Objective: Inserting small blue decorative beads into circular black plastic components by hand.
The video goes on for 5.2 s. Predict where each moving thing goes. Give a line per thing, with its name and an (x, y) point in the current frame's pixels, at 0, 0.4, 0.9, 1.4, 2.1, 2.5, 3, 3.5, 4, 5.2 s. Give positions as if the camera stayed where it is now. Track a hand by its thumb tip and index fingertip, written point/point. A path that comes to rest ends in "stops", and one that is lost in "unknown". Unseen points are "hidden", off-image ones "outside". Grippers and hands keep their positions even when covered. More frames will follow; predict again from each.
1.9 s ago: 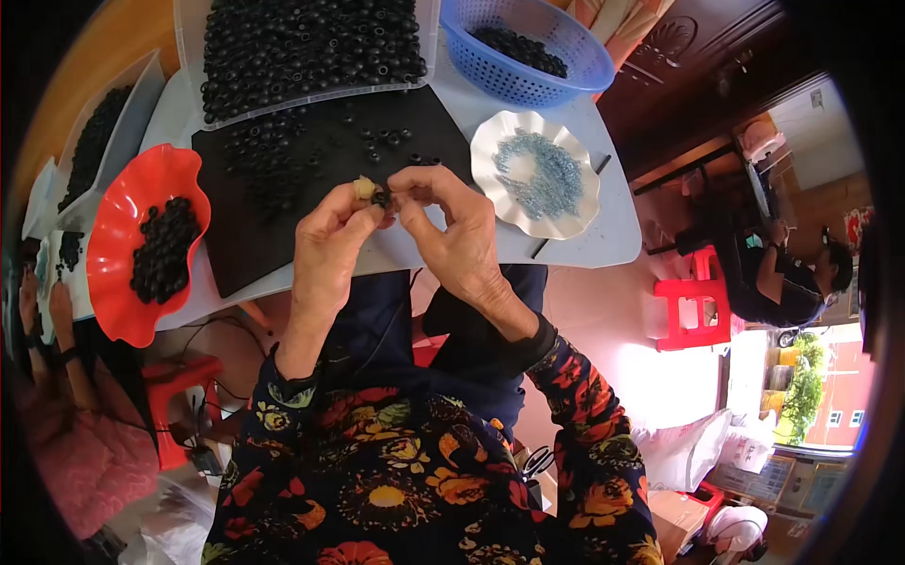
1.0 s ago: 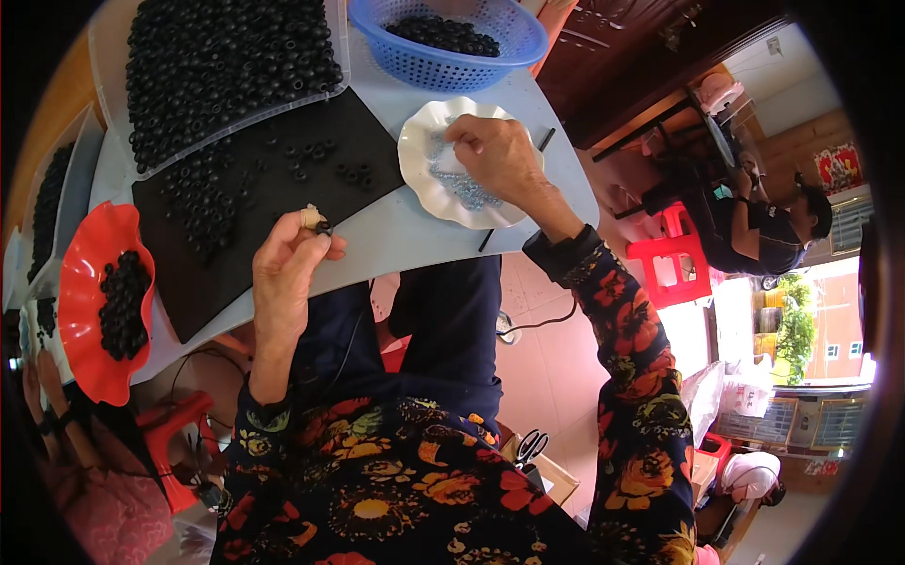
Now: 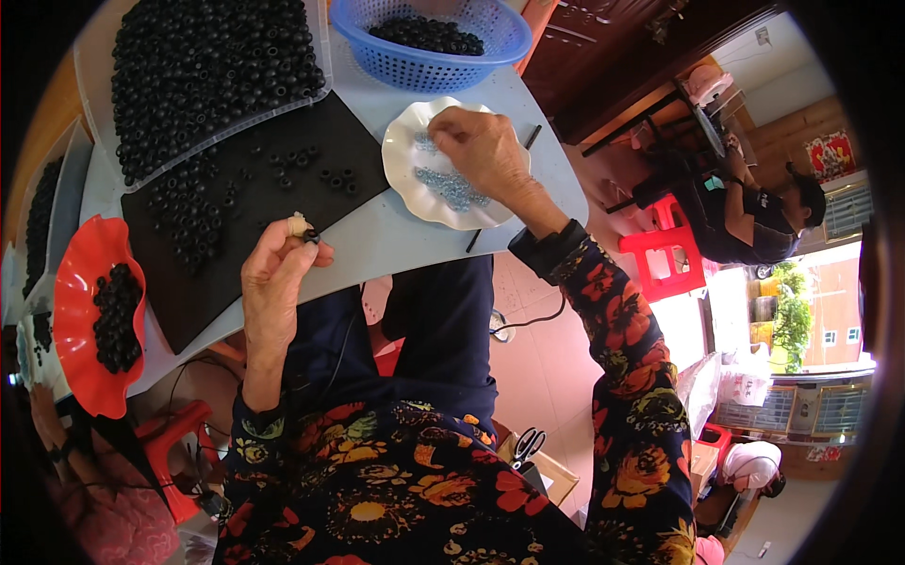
black plastic ring component: (312, 235) (313, 236) (315, 234) (317, 237) (290, 261) (269, 257) (292, 253) (296, 251) (287, 247) (297, 241)
right hand: (439, 143)/(434, 139) (448, 139)/(439, 132) (406, 163)/(402, 154) (322, 232)/(310, 227) (288, 227)/(279, 214) (281, 229)/(275, 218) (307, 250)/(289, 239) (312, 250)/(296, 237) (307, 259)/(280, 233) (317, 257)/(297, 225)

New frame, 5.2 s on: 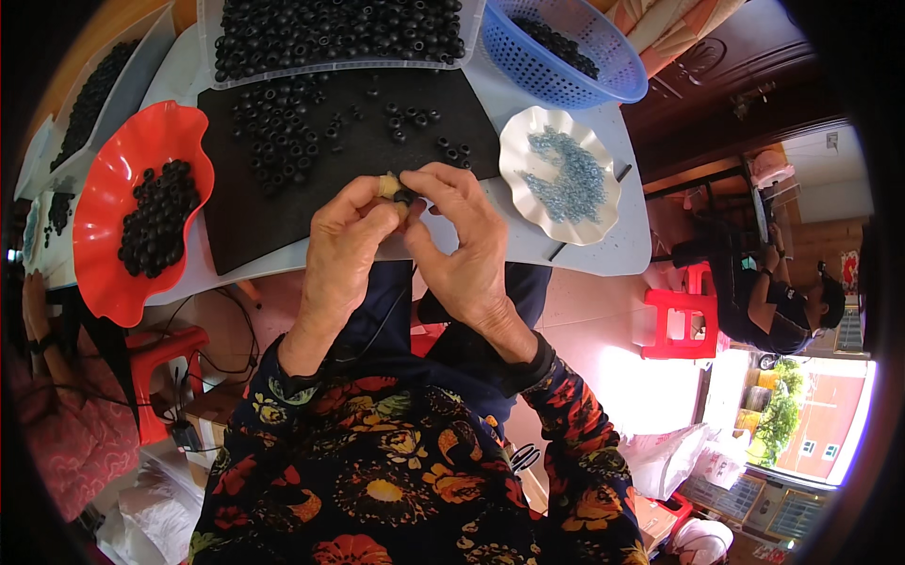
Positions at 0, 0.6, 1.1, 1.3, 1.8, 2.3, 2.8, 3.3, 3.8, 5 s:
black plastic ring component: (403, 196) (410, 209) (418, 199) (421, 198) hidden hidden hidden hidden hidden hidden
black plastic ring component: hidden hidden hidden hidden hidden (337, 130) (348, 158) (397, 190) (399, 199) (397, 203)
left hand: (396, 210)/(405, 189) (402, 215)/(407, 208) (399, 203)/(412, 206) (394, 201)/(407, 200) (367, 208)/(379, 203) (373, 211)/(385, 206) (344, 187)/(365, 170) (381, 200)/(395, 188) (396, 210)/(405, 194) (393, 211)/(401, 196)
right hand: (418, 219)/(412, 182) (413, 220)/(412, 196) (413, 213)/(415, 182) (417, 210)/(421, 189) (505, 113)/(511, 90) (355, 135)/(342, 124) (362, 176)/(352, 152) (410, 197)/(405, 193) (561, 159)/(545, 148) (562, 171)/(548, 161)

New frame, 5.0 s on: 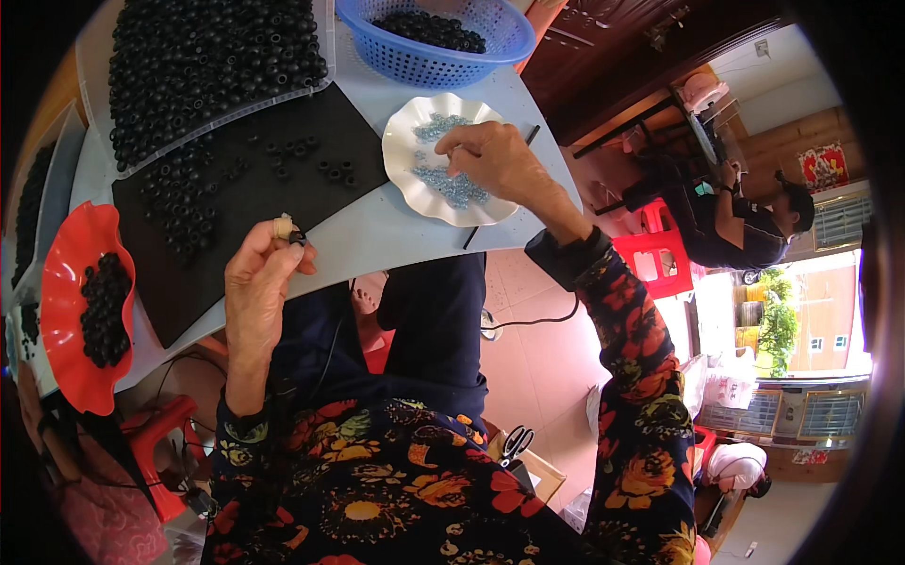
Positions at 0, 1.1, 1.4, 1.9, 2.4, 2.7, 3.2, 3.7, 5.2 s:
black plastic ring component: (297, 237) (300, 237) (300, 235) (301, 233) (302, 231) (289, 244) (274, 245) (233, 254) (278, 237)
left hand: (294, 247)/(300, 229) (297, 246)/(301, 230) (295, 247)/(303, 227) (297, 244)/(302, 226) (302, 241)/(308, 224) (288, 248)/(293, 232) (272, 255)/(275, 237) (231, 266)/(235, 241) (276, 248)/(281, 230)
right hand: (461, 153)/(445, 147) (446, 158)/(443, 152) (445, 150)/(444, 147) (413, 156)/(400, 150) (314, 227)/(305, 216) (298, 243)/(289, 237) (242, 180)/(230, 174) (273, 177)/(266, 169) (287, 227)/(276, 218)

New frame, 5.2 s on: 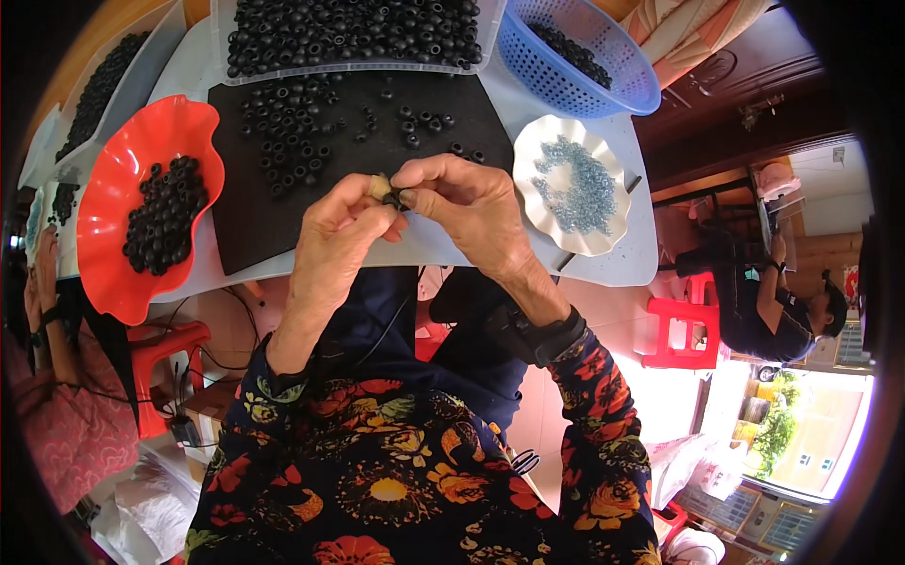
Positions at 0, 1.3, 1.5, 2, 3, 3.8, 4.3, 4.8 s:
black plastic ring component: (392, 201) (392, 200) (389, 198) (393, 195) (413, 200) (415, 200) hidden hidden
left hand: (387, 211)/(397, 195) (387, 212)/(397, 194) (384, 211)/(396, 195) (384, 206)/(392, 201) (388, 198)/(403, 206) (391, 193)/(420, 213) (344, 164)/(376, 170) (364, 177)/(391, 177)
right hand: (409, 194)/(400, 182) (407, 198)/(394, 187) (409, 196)/(396, 180) (393, 224)/(392, 179) (404, 214)/(409, 181) (404, 215)/(406, 186) (607, 48)/(619, 42) (423, 126)/(407, 113)

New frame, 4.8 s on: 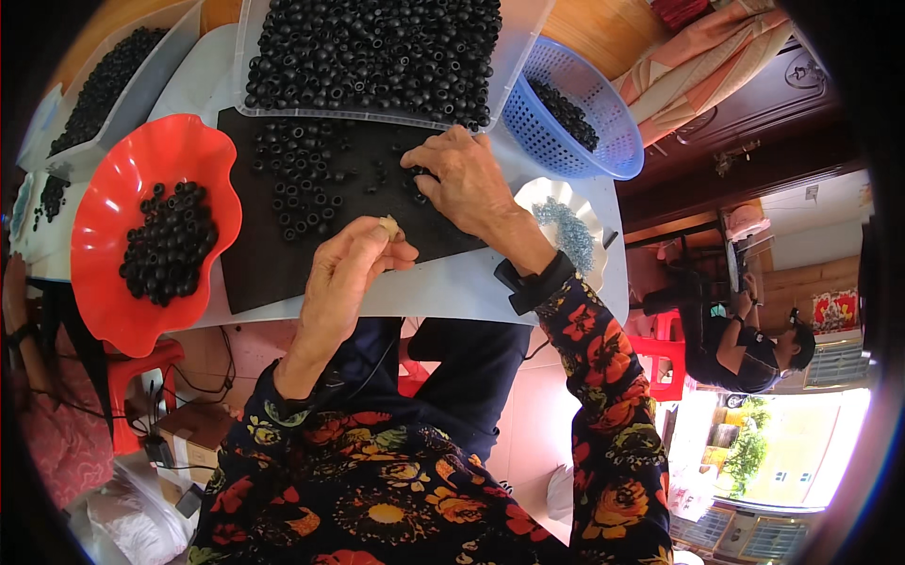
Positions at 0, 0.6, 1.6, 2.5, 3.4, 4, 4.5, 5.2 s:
black plastic ring component: (417, 172) (401, 230) (386, 234) (428, 255) (418, 259) (395, 241) (401, 239) (415, 254)
small black plastic insert: hidden hidden hidden hidden hidden hidden (407, 228) (431, 249)
left hand: (376, 231)/(400, 232) (387, 230)/(397, 220) (379, 239)/(392, 229) (422, 260)/(435, 249) (419, 270)/(427, 254) (392, 250)/(399, 233) (394, 247)/(404, 235) (409, 261)/(420, 249)
right hand: (427, 179)/(412, 164) (410, 241)/(400, 222) (574, 229)/(565, 218) (499, 238)/(495, 220) (431, 263)/(424, 255) (438, 177)/(427, 167) (419, 233)/(410, 228) (438, 254)/(431, 239)

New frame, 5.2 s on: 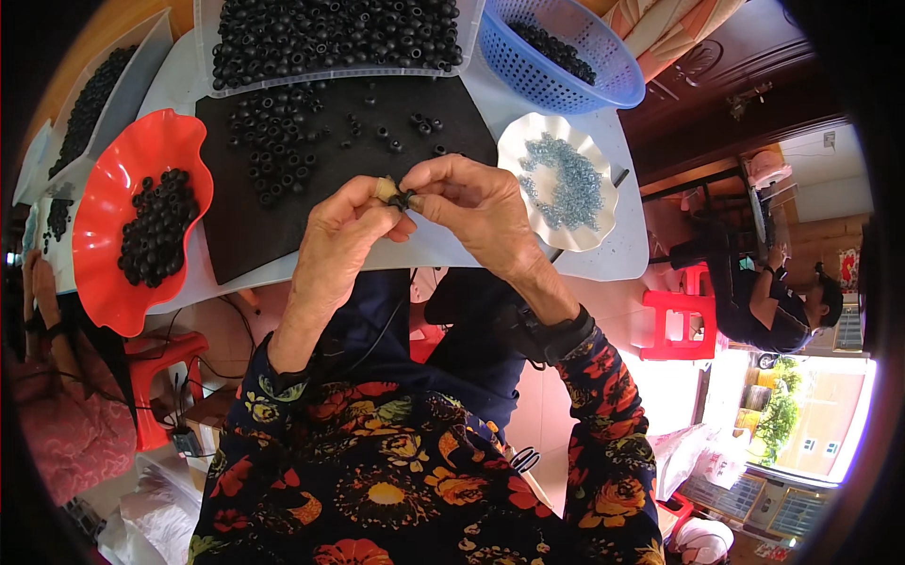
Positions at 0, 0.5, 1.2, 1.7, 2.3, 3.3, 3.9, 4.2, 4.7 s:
black plastic ring component: (396, 202) (396, 201) (394, 196) (400, 194) (404, 198) (412, 197) (416, 200) (419, 196) hidden
left hand: (390, 210)/(402, 197) (390, 208)/(400, 195) (393, 206)/(404, 193) (391, 200)/(400, 190) (396, 205)/(402, 201) (406, 200)/(425, 210) (385, 180)/(417, 202) (380, 183)/(418, 207) (346, 177)/(370, 170)
right hand: (418, 199)/(409, 184) (421, 201)/(409, 188) (412, 203)/(401, 176) (408, 216)/(404, 178) (406, 216)/(403, 184) (411, 210)/(412, 181) (410, 215)/(408, 187) (410, 213)/(408, 187) (535, 50)/(539, 38)

